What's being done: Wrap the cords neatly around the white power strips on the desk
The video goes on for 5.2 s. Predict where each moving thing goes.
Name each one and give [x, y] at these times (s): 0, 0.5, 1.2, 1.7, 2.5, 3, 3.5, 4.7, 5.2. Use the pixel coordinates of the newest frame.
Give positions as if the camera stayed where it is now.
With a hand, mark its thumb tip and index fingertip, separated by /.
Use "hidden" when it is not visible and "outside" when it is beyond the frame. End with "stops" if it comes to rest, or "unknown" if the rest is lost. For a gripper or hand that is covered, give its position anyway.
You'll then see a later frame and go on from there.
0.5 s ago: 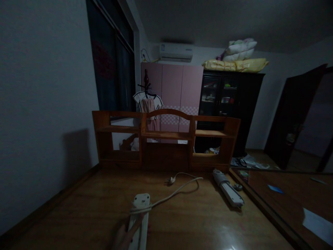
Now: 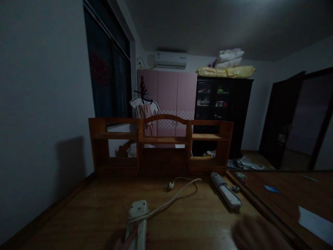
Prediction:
white power strip with cord: [140, 233] [141, 234] [154, 232] [162, 227] [161, 231] [160, 231] [159, 231] [144, 222] [178, 243]

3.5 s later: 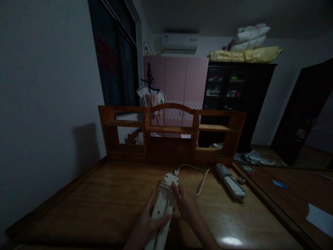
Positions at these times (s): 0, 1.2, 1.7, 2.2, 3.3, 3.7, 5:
white power strip with cord: [163, 209] [150, 200] [180, 221] [176, 198] [134, 175] [123, 183] [158, 203]
left hand: [171, 212]/[156, 187] [153, 206]/[148, 184] [175, 248]/[181, 210] [179, 219]/[170, 187] [143, 170]/[127, 157] [131, 176]/[120, 167] unknown
right hand: [174, 185]/[174, 192] [183, 195]/[187, 195] [186, 191]/[187, 191] [178, 176]/[182, 181] [164, 178]/[163, 178] [151, 198]/[150, 197] [167, 196]/[168, 197]

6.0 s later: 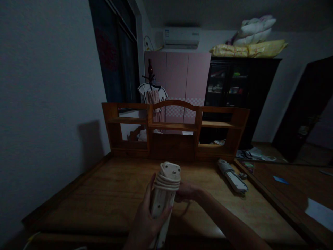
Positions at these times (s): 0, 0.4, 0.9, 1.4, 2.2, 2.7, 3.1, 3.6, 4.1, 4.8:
white power strip with cord: [164, 200] [153, 201] [161, 200] [167, 196] [167, 198] [167, 200] [167, 203] [167, 201] [167, 202] [158, 197]
left hand: [169, 201]/[153, 177] [160, 192]/[155, 184] [166, 200]/[156, 179] [170, 199]/[158, 177] [173, 201]/[159, 181] [170, 201]/[158, 182] [171, 203]/[159, 184] [170, 205]/[159, 186] [170, 209]/[161, 186] [165, 197]/[159, 184]

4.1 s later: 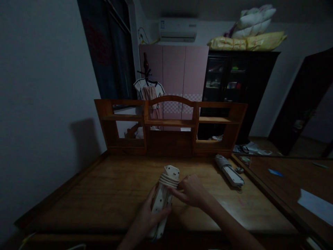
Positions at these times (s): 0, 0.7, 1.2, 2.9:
white power strip with cord: [164, 199] [154, 195] [150, 196] [173, 213]
left hand: [167, 205]/[158, 183] [161, 195]/[155, 181] [154, 195]/[152, 184] [172, 239]/[174, 199]
right hand: [171, 189]/[183, 194] [176, 181]/[179, 187] [184, 178]/[183, 173] [181, 194]/[180, 197]

